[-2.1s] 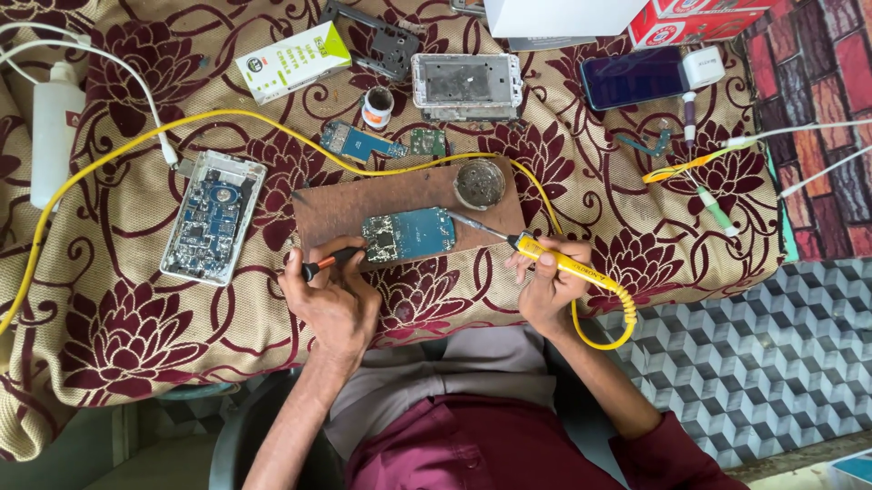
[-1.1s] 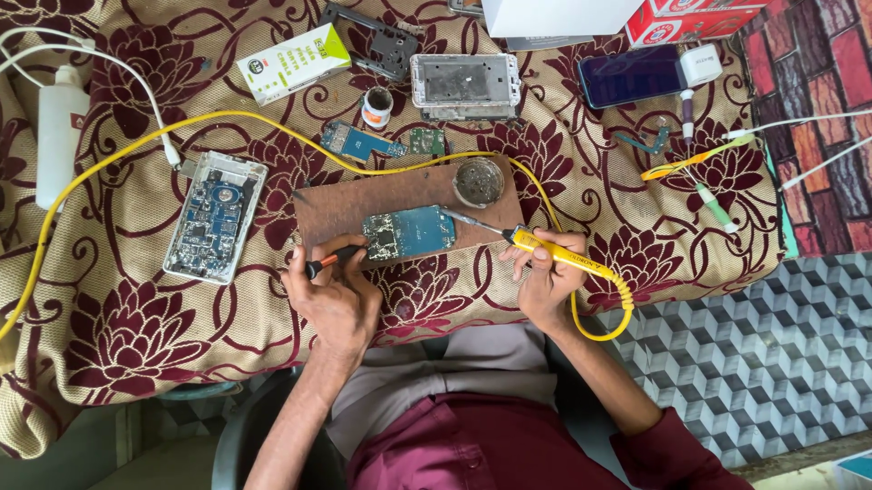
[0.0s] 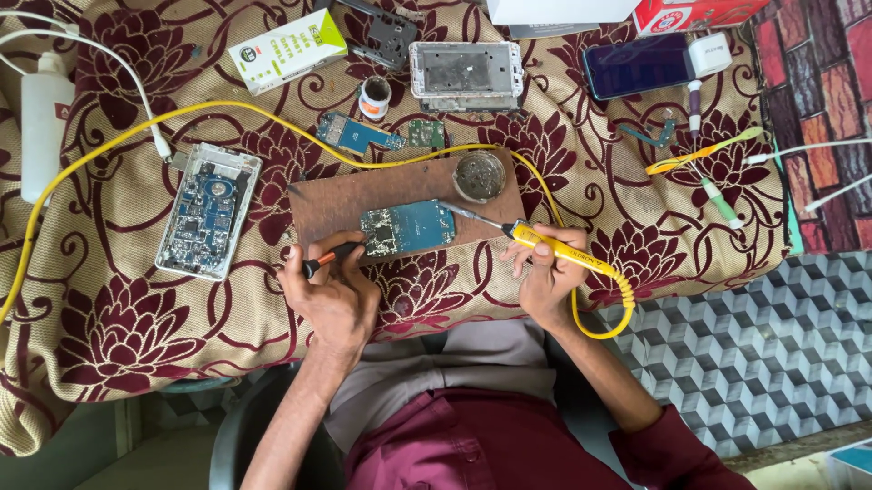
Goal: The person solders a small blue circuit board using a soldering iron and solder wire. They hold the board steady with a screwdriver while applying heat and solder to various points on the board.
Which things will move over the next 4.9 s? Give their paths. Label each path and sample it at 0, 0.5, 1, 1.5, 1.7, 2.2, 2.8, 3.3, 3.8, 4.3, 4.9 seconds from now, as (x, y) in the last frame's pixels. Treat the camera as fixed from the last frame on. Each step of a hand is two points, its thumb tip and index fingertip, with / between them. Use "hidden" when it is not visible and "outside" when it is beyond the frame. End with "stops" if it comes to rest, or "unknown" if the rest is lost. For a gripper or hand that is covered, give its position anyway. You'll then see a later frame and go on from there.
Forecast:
yellow soldering iron: (537, 240) (537, 243) (535, 241) (535, 243) (536, 243) (533, 244) (532, 245) (555, 233) (563, 225) (529, 248) (544, 236)
black and orange screwdriver: (331, 256) (333, 256) (332, 256) (332, 258) (330, 259) (330, 257) (330, 256) (350, 266) (324, 253) (322, 255) (304, 247)
left hand: (342, 243)/(300, 241) (342, 243)/(312, 243) (344, 245)/(310, 244) (345, 244)/(310, 242) (342, 246)/(315, 242) (342, 246)/(306, 240) (340, 245)/(307, 242) (350, 249)/(321, 256) (341, 261)/(291, 239) (336, 255)/(290, 250) (328, 243)/(245, 235)
right hand: (541, 243)/(539, 232) (542, 243)/(541, 239) (538, 241)/(537, 236) (538, 244)/(538, 238) (540, 243)/(540, 238) (532, 247)/(535, 240) (534, 247)/(536, 241) (576, 233)/(565, 226) (583, 219)/(565, 223) (533, 255)/(541, 240) (549, 243)/(553, 230)

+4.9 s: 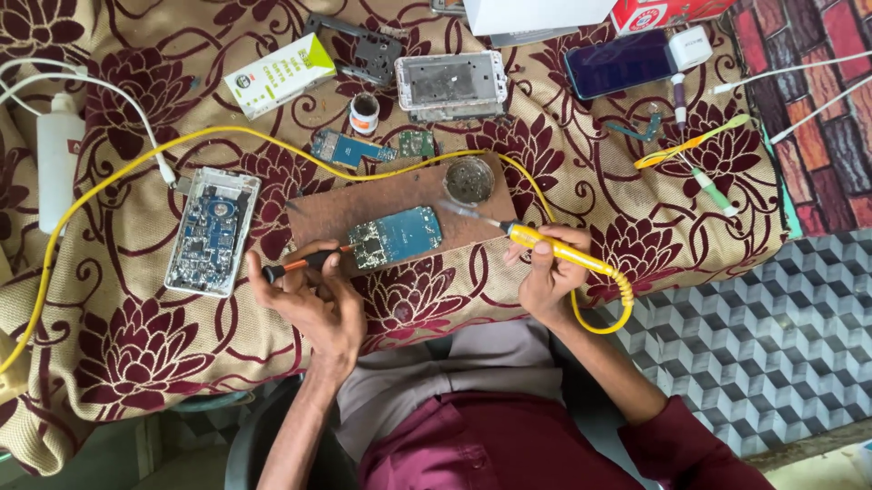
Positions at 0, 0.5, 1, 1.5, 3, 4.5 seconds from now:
left hand: (326, 258)/(246, 254) (328, 267)/(257, 255) (331, 266)/(270, 243) (329, 269)/(280, 250) (327, 265)/(263, 251) (331, 269)/(267, 254)
right hand: (538, 246)/(544, 233) (539, 249)/(532, 231) (531, 246)/(526, 230) (539, 246)/(532, 231) (539, 241)/(533, 230) (539, 235)/(530, 223)

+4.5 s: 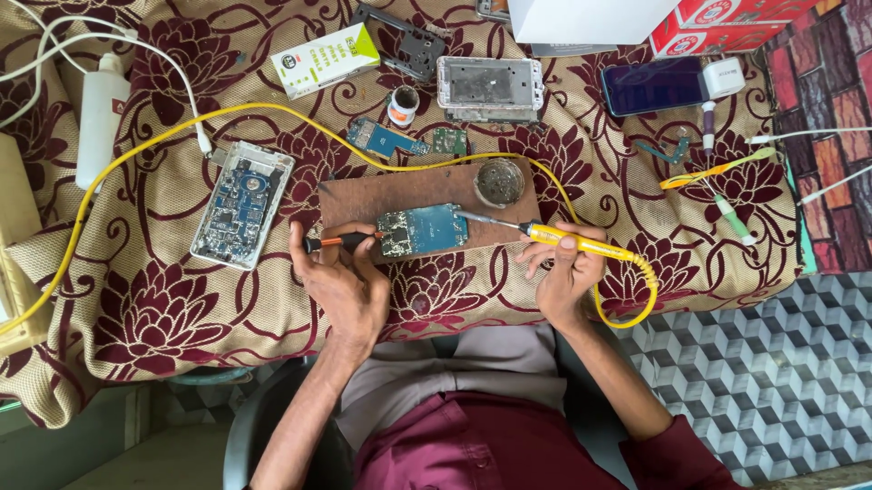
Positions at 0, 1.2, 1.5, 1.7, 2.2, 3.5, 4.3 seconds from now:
left hand: (358, 250)/(303, 226) (356, 252)/(322, 228) (357, 248)/(297, 222) stops

